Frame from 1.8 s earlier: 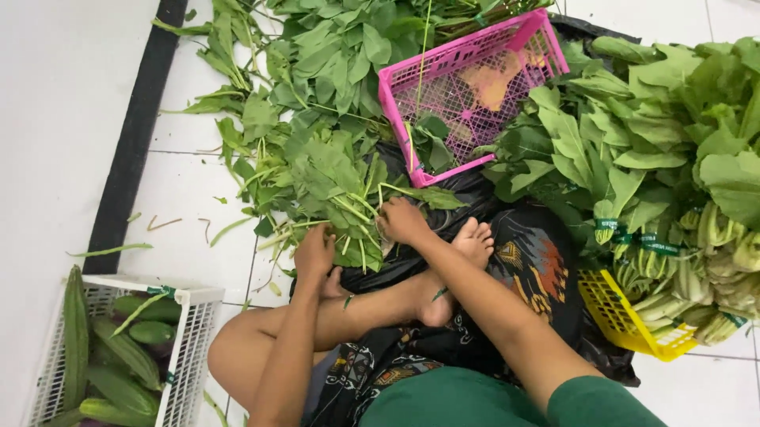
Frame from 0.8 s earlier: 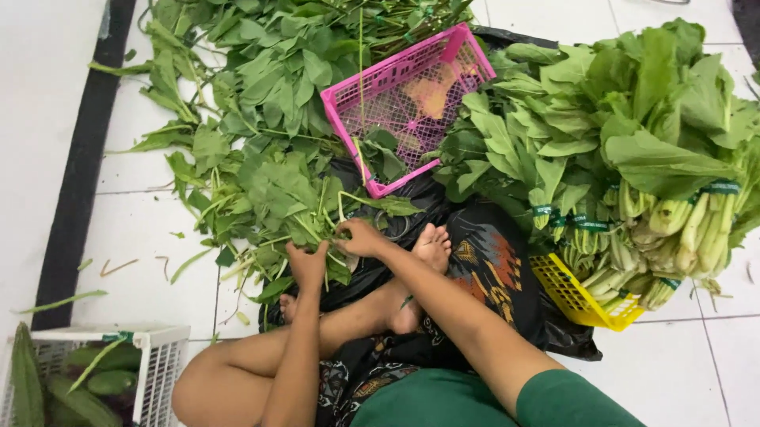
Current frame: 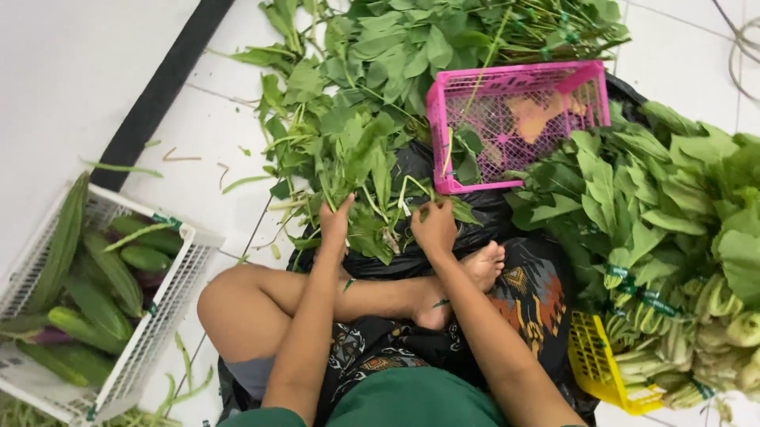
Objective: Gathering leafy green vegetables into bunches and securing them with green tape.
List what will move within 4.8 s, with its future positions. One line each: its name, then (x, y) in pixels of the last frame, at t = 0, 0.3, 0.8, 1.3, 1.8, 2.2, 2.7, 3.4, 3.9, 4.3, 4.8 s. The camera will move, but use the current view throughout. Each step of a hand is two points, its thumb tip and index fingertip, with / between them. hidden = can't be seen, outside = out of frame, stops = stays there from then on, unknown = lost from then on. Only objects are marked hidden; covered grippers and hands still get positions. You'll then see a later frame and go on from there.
bunch of leafy greens: (350, 166) (306, 158) (305, 168) (284, 158) (314, 162) (350, 171) (363, 172) (372, 173) (371, 174) (380, 174) (389, 165)
left hand: (354, 193)/(334, 194) (331, 187)/(308, 205) (331, 200)/(316, 215) (309, 190)/(330, 205) (343, 197)/(349, 219) (363, 205)/(361, 228) (371, 207)/(363, 222) (376, 212)/(369, 222) (383, 215)/(369, 219) (386, 224)/(386, 224) (366, 202)/(375, 217)
right hand: (420, 212)/(424, 214) (377, 228)/(385, 228) (370, 244)/(371, 232) (421, 199)/(425, 193) (391, 213)/(393, 204) (380, 225)/(385, 209) (391, 211)/(393, 217) (382, 211)/(389, 219) (383, 204)/(393, 211) (377, 211)/(386, 217) (395, 207)/(399, 208)

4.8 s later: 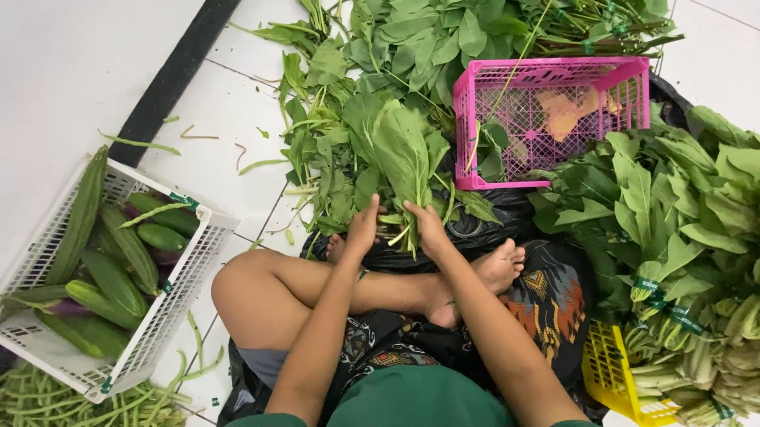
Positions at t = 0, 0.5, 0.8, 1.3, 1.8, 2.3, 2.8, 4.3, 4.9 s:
bunch of leafy greens: (404, 160) (372, 179) (338, 166) (274, 161) (269, 150) (256, 141) (307, 155) (339, 173) (314, 152)
left hand: (377, 197)/(385, 211) (398, 207)/(379, 198) (361, 189)/(348, 188) (295, 172)/(289, 178) (294, 171)/(300, 167) (279, 166)/(290, 168) (323, 188)/(338, 177) (382, 167)/(367, 195) (334, 161)/(348, 188)
right hand: (407, 202)/(411, 203) (386, 221)/(387, 216) (386, 217)/(382, 201) (381, 211)/(380, 198) (321, 166)/(337, 165) (353, 151)/(374, 153) (345, 190)/(365, 157) (380, 228)/(368, 205) (407, 210)/(382, 208)

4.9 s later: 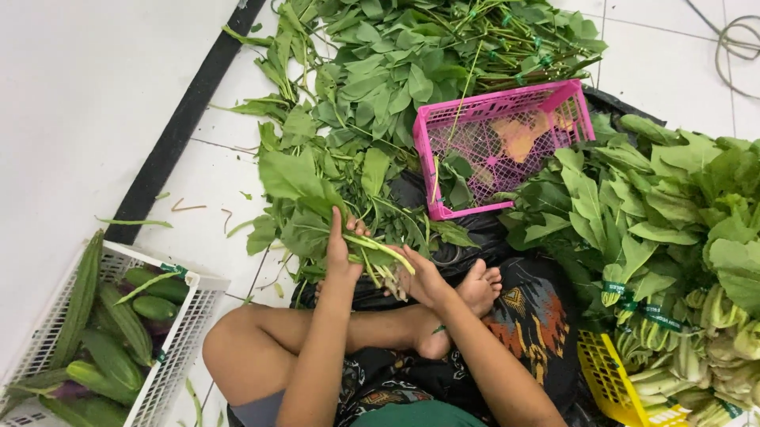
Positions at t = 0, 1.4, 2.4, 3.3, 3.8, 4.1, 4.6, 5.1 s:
bunch of leafy greens: (311, 204) (309, 213) (373, 222) (426, 201) (423, 198) (418, 191) (416, 199) (403, 212)
light green leaf with stem: (375, 171) (375, 171) (375, 171) (375, 171) (362, 162) (341, 149) (319, 172) (371, 204)
left hand: (330, 209)/(346, 232) (338, 214)/(355, 227) (370, 243)/(378, 259) (363, 195)/(357, 197) (358, 185)/(356, 189) (336, 169)/(338, 180) (310, 191)/(315, 194) (383, 229)/(365, 222)
right hand: (403, 244)/(381, 246) (380, 253)/(376, 265) (382, 244)/(370, 246) (391, 216)/(391, 219) (396, 213)/(393, 224) (392, 213)/(389, 220) (393, 226)/(396, 219) (408, 222)/(399, 222)

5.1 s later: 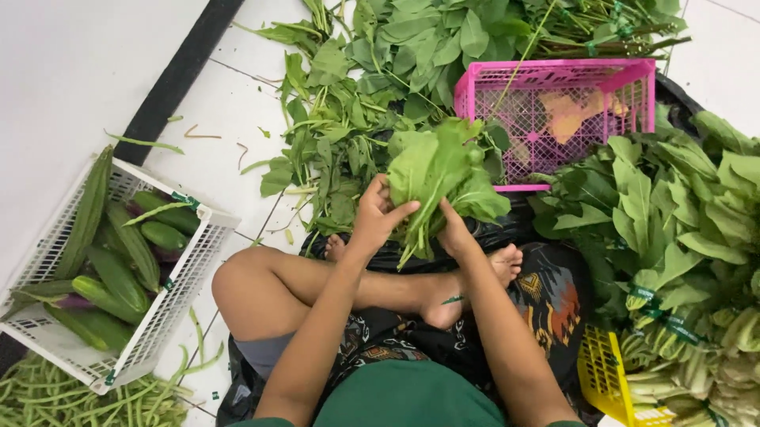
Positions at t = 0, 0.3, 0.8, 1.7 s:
light green leaf with stem: (412, 172) (418, 177) (397, 186) (455, 173)
left hand: (421, 203)/(401, 191) (415, 208)/(408, 211) (416, 193)/(389, 181) (432, 225)/(424, 215)
right hand: (443, 194)/(431, 191) (468, 187)/(440, 182) (482, 182)/(440, 175) (486, 187)/(433, 177)

